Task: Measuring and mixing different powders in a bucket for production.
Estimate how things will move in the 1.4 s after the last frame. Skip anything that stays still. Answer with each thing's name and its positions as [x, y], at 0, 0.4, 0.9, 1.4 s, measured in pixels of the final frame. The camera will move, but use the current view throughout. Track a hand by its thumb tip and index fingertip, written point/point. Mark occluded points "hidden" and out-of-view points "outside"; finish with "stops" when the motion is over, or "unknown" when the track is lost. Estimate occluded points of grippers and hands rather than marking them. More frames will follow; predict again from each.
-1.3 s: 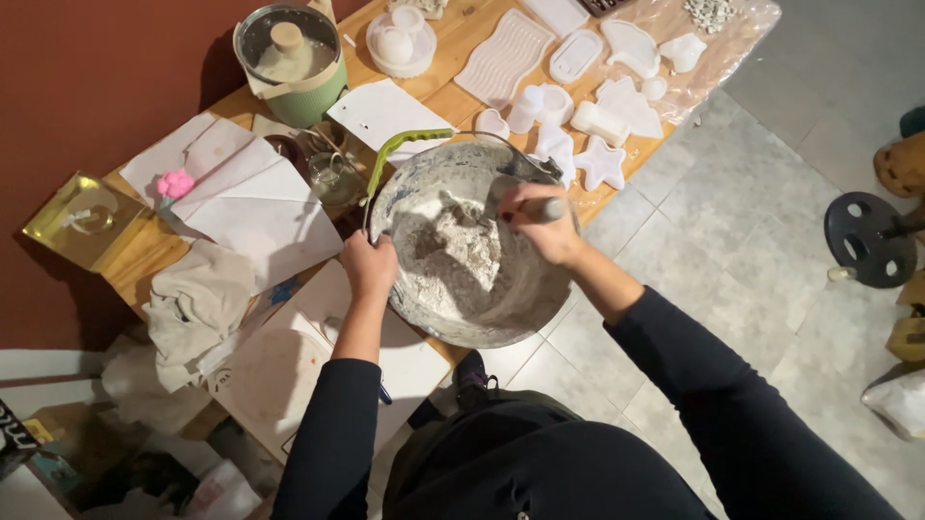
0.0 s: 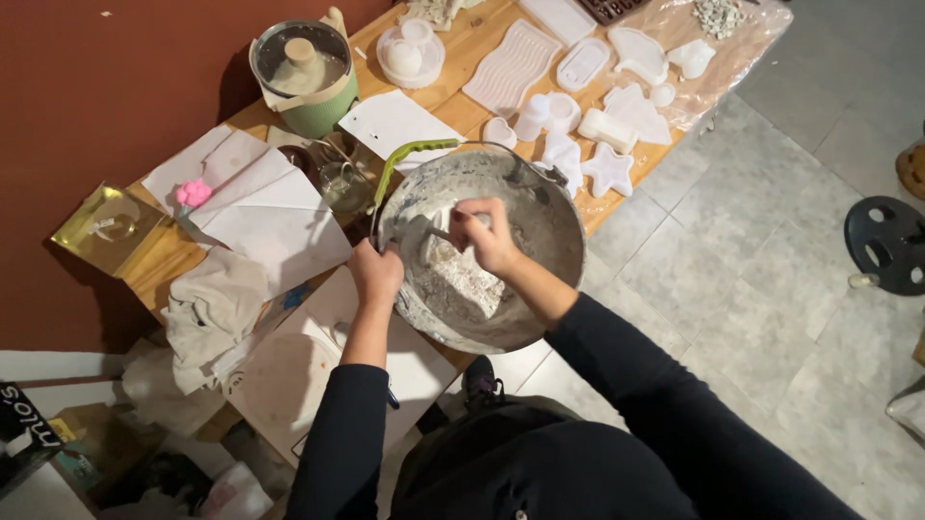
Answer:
metal mixing trowel: [447, 233] [509, 242] [442, 230] [463, 282]
right hand: [465, 215]/[462, 224] [565, 190]/[547, 218] [428, 202]/[424, 216] [487, 282]/[495, 287]

